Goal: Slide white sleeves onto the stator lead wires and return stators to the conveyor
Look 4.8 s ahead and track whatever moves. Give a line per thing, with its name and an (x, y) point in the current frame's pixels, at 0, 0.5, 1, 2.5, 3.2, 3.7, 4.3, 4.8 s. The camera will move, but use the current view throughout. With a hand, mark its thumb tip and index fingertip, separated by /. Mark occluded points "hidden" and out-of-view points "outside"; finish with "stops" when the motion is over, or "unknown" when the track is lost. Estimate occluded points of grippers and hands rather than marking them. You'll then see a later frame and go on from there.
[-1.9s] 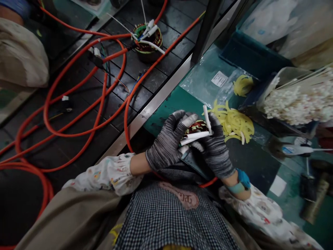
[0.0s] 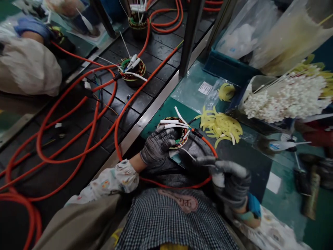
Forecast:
thin white cable tie: (188, 154) (177, 130) (176, 146) hidden (192, 121) stops
left hand: (176, 150)/(175, 146) (178, 147)/(178, 145) (179, 147)/(180, 144) (168, 143)/(172, 143) (173, 141)/(176, 142) (177, 144)/(175, 142) (174, 143)/(174, 141) (174, 143)/(170, 140)
right hand: (207, 167)/(205, 171) (173, 135)/(174, 137) (178, 138)/(175, 137) (170, 125)/(162, 120) (218, 112)/(216, 105) (260, 121)/(275, 103) (304, 118)/(308, 116) outside

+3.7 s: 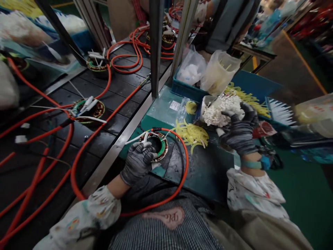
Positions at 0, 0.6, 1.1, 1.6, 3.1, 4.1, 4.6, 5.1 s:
small white glue bottle with nozzle: (233, 142) (233, 142) (233, 142) (233, 142) (233, 142) (233, 142) (233, 142) (202, 155)
thin white cable tie: (168, 134) (169, 133) (168, 133) (167, 134) hidden (167, 134) (168, 142) (170, 149)
left hand: (158, 158)/(156, 156) (155, 158)/(154, 156) (155, 158)/(151, 155) (156, 158)/(153, 155) (156, 160)/(155, 156) (153, 160)/(154, 157) (142, 160)/(143, 151) (155, 134)/(149, 133)
right hand: (216, 127)/(221, 113) (237, 121)/(239, 120) (251, 117)/(250, 119) unknown

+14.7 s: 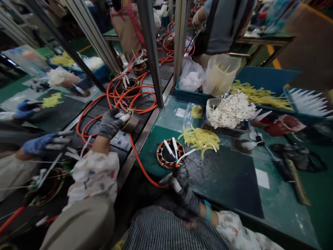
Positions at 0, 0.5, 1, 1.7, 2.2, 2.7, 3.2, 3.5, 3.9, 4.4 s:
wound stator with orange cable: hidden (102, 164) (111, 167) stops
wound stator with orange cable: (170, 153) (171, 154) (172, 158) (174, 161) (176, 160) (172, 159) (175, 157) (175, 157) (173, 157) (183, 156)
curved green circuit board: hidden hidden hidden hidden hidden (195, 189) (207, 182) (206, 170) (189, 184) (200, 163)
right hand: (171, 177)/(160, 186) (190, 169)/(191, 196) (194, 171)/(188, 164) (190, 165)/(193, 154) (194, 177)/(189, 180) (207, 183)/(205, 165) (201, 190)/(200, 180) (208, 171)/(206, 171) (187, 192)/(189, 188) (200, 165)/(201, 164)

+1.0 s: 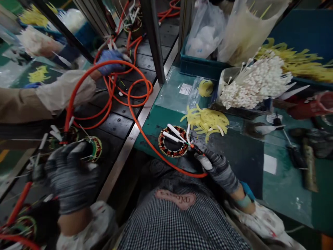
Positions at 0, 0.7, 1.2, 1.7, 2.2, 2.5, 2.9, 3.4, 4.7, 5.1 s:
wound stator with orange cable: (173, 141) (175, 144) (177, 144) (172, 143) (176, 141) (176, 141) (174, 141) (185, 140) (185, 141) (189, 143)
curved green circuit board: hidden hidden hidden (195, 173) (209, 170) (210, 158) (189, 169) (204, 148) (207, 142) (213, 132)
curved yellow insulation strip: hidden hidden hidden hidden hidden hidden hidden hidden (187, 95) (213, 135)
left hand: (108, 170)/(112, 144) (196, 140)/(197, 133) (177, 165)/(188, 165) (192, 163)/(195, 160) (192, 168)/(192, 156) (183, 159)/(189, 159) (182, 116)/(184, 110) (188, 111)/(188, 109) (181, 94)/(185, 94) (196, 137)/(204, 135)
right hand: (195, 155)/(190, 148) (191, 149)/(196, 137) (196, 163)/(189, 165) (209, 169)/(209, 151) (202, 176)/(202, 167) (213, 159)/(210, 158) (187, 177)/(189, 173) (203, 151)/(204, 149) (210, 139)/(208, 138) (216, 128)/(203, 128)

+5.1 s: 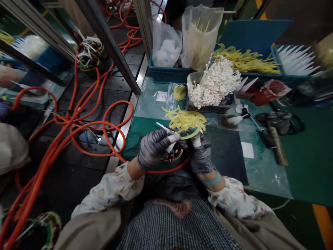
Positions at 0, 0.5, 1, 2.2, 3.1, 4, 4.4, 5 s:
wound stator with orange cable: (171, 149) (167, 147) (164, 146) (175, 158) (185, 155) (179, 151) (157, 145) (156, 146)
curved green circuit board: (190, 133) (192, 139) (164, 158) hidden hidden hidden hidden hidden
curved yellow insulation strip: (189, 136) (191, 141) hidden (171, 145) (183, 143) (177, 139) hidden hidden
left hand: (174, 142)/(180, 139) (163, 139)/(157, 122) (168, 144)/(162, 135) (174, 176)/(165, 144) (188, 168)/(180, 141) (182, 166)/(175, 138) (156, 153)/(153, 133) (163, 156)/(165, 153)
right hand: (190, 130)/(182, 131) (193, 136)/(183, 132) (166, 157)/(162, 153) (180, 161)/(180, 141) (189, 159)/(191, 136) (180, 155)/(178, 136) (162, 145)/(158, 145) (215, 102)/(219, 101)

